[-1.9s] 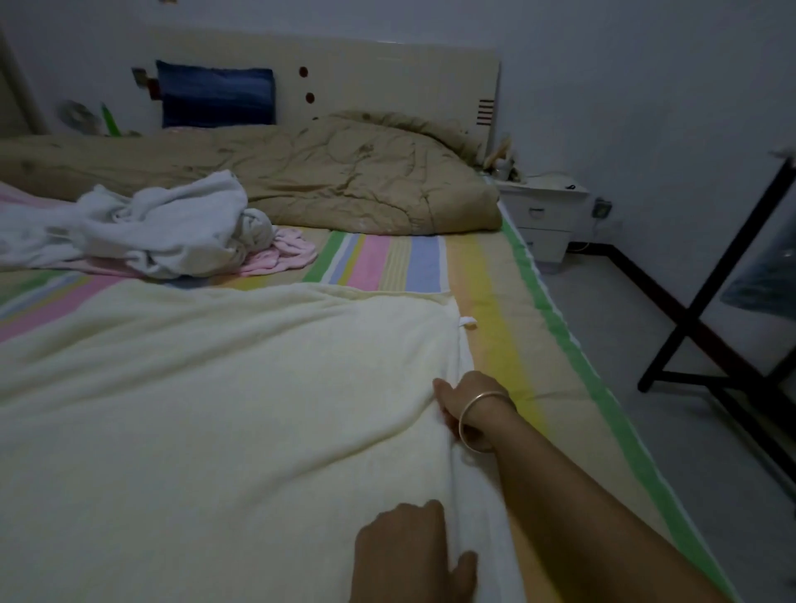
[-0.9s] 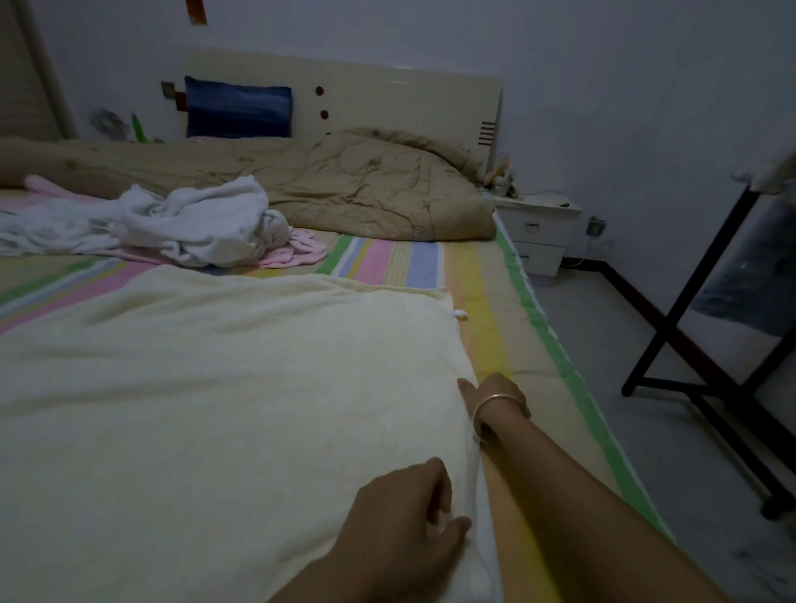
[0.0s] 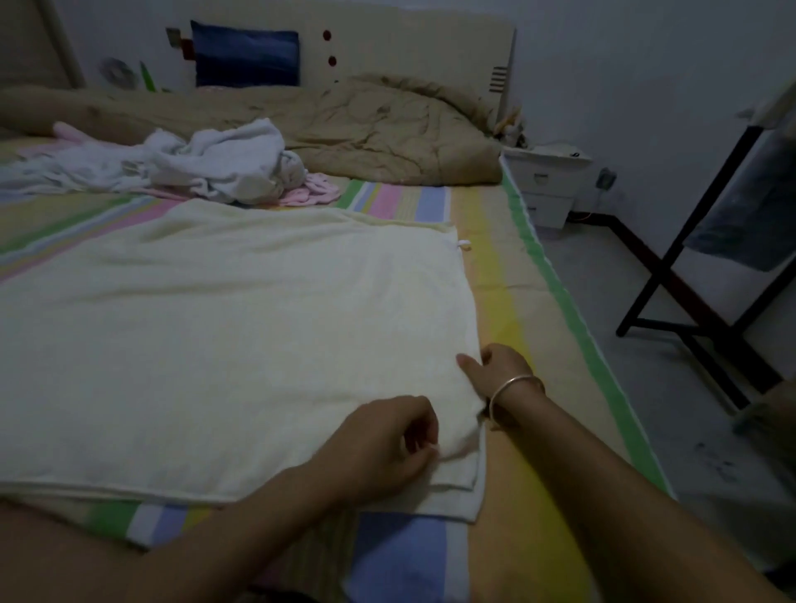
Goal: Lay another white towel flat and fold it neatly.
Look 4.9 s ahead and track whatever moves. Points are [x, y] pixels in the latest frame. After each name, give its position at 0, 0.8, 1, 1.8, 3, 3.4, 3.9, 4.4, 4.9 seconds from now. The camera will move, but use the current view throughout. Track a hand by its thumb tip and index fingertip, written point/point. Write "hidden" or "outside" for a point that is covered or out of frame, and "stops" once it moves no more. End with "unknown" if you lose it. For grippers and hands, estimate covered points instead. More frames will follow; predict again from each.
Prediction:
cream-white towel: [255, 329] [231, 337] [242, 316] [242, 316] [233, 276] [220, 284] [232, 275] [239, 277] [248, 283]
left hand: [437, 447]/[434, 441] [444, 494]/[427, 479] [308, 380]/[316, 383] [126, 255]/[132, 253] [150, 210]/[152, 229] [163, 222]/[156, 235] [158, 220]/[144, 231] [170, 218]/[165, 227] [174, 208]/[174, 206]
right hand: [456, 352]/[477, 367] [433, 380]/[461, 316] [328, 345]/[347, 310] [188, 229]/[203, 224] [180, 185]/[195, 191] [178, 194]/[199, 201] [190, 198]/[205, 197] [201, 206]/[225, 205] [252, 210]/[266, 210]

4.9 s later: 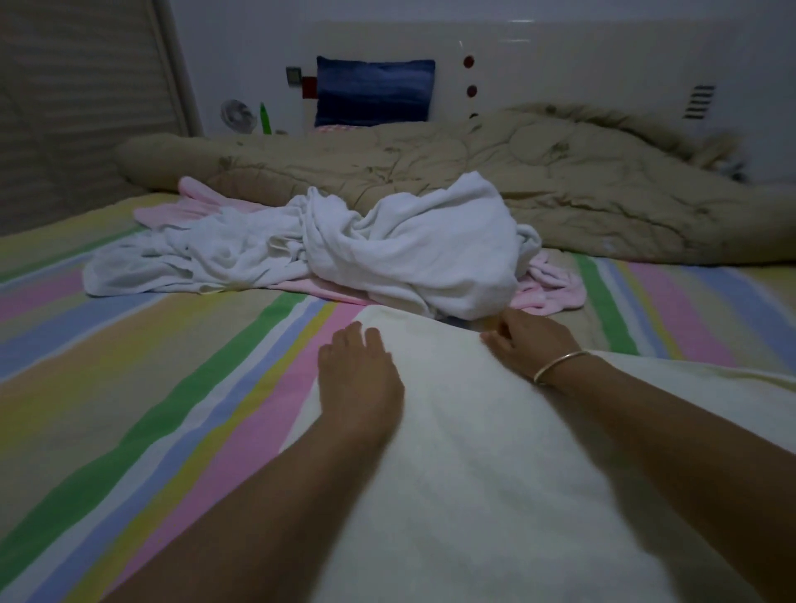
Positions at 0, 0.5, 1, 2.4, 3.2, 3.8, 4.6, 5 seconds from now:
cream-white towel: [510, 497] [526, 508] [536, 505] outside hidden hidden hidden outside
left hand: [384, 345]/[371, 331] [498, 385]/[483, 351] [442, 354]/[446, 318] outside unknown
right hand: [484, 332]/[505, 329] [552, 338]/[563, 336] [541, 349]/[566, 347] outside unknown

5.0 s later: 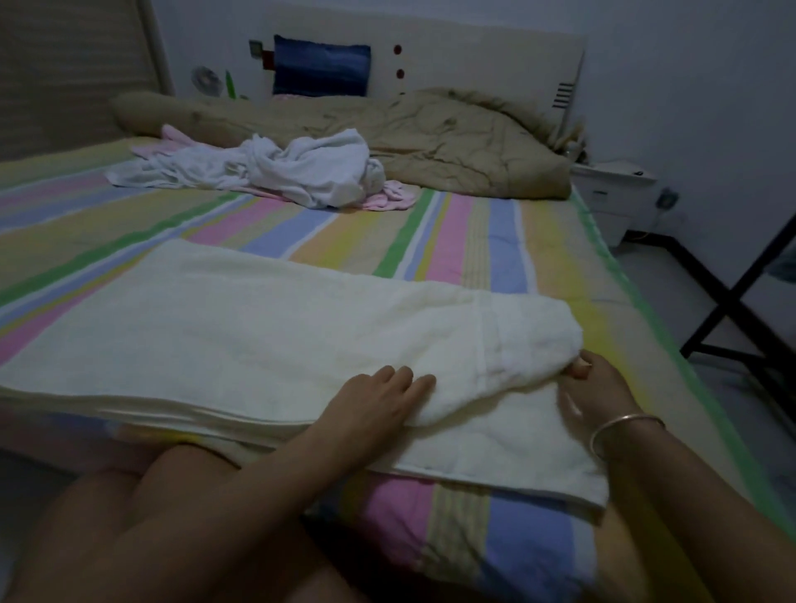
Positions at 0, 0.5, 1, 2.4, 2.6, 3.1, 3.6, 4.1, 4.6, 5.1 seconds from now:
cream-white towel: [317, 342] [326, 339] [330, 344] [326, 352] [305, 340] [262, 340] [261, 338] [283, 346] [248, 322] [322, 323]
left hand: [396, 410]/[420, 383] [421, 392]/[437, 364] [407, 411]/[432, 369] [468, 409]/[445, 380] [368, 322]/[383, 329] [233, 296]/[241, 325] [264, 341]/[257, 332] [122, 325]/[79, 315] [92, 258]/[116, 288] [371, 280]/[371, 274]
right hand: [552, 375]/[555, 359] [542, 333]/[528, 333] [566, 320]/[538, 327] [525, 341]/[510, 334] [423, 287]/[414, 275] [300, 301]/[298, 284] [318, 303]/[333, 277] [205, 335]/[240, 298] [204, 349]/[236, 312] [398, 223]/[372, 256]

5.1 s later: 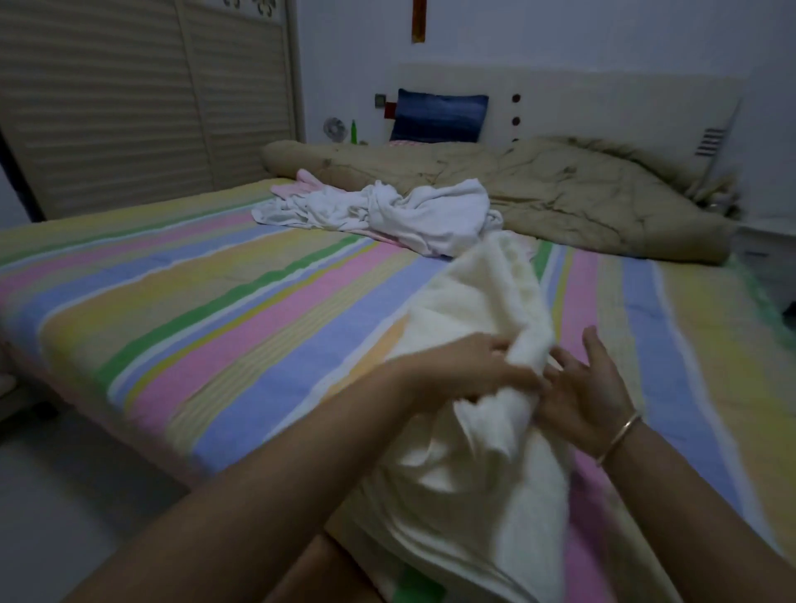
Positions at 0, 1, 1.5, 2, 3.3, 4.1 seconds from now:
cream-white towel: [473, 416] [464, 446] [455, 450] [402, 377] outside outside
left hand: [539, 378]/[535, 367] [507, 453]/[471, 385] [399, 454]/[375, 439] [336, 343]/[272, 318] outside outside
right hand: [574, 312]/[519, 334] [477, 342]/[492, 319] [476, 360]/[513, 349] [470, 353]/[478, 378] outside outside

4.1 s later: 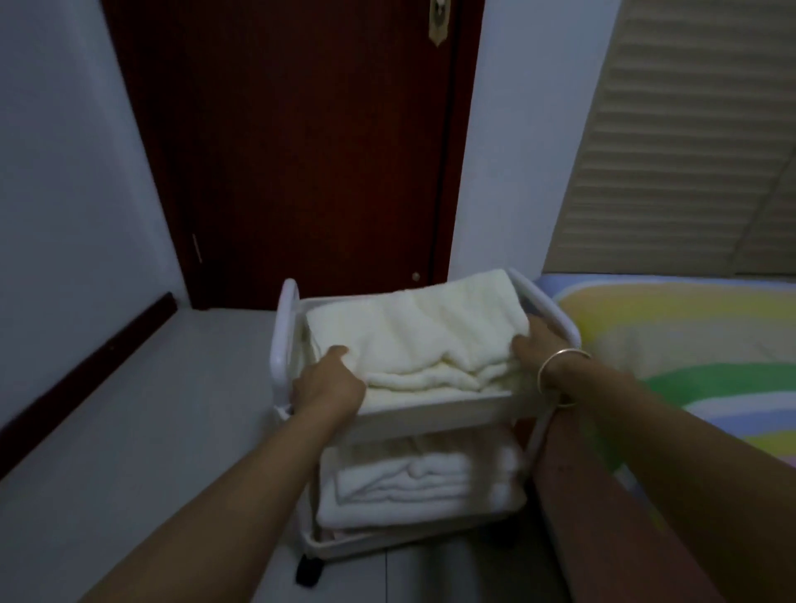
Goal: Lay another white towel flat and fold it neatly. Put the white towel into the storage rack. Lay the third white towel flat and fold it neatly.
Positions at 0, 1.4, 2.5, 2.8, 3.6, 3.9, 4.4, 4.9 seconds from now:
cream-white towel: [417, 336] [442, 554] hidden hidden hidden hidden hidden hidden
left hand: [353, 372]/[347, 340] [460, 580]/[428, 492] unknown
right hand: [498, 335]/[518, 315] [504, 553]/[504, 453] unknown

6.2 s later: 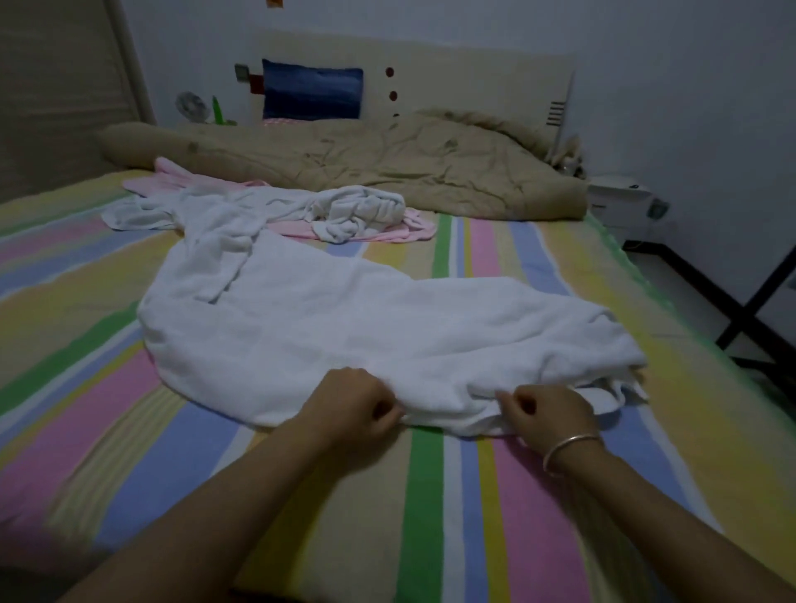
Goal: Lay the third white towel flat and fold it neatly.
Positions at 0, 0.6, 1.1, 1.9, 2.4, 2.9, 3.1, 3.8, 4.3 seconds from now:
bright white towel: [354, 333] [350, 304] [415, 368] [473, 183] [440, 316] [481, 392] [486, 395] [520, 403] [507, 397]
left hand: [401, 406]/[374, 409] [423, 374]/[409, 338] [449, 419]/[392, 416] [425, 157]/[417, 146] [398, 408]/[381, 390] [417, 565]/[387, 531] [509, 508]/[443, 516] outside [526, 482]/[518, 480]
right hand: [502, 387]/[531, 416] [546, 354]/[554, 353] [540, 457]/[563, 476] [711, 165]/[706, 131] [581, 446]/[583, 418] outside/[675, 587] [668, 482]/[681, 495] [772, 484]/[788, 503] [636, 473]/[642, 428]

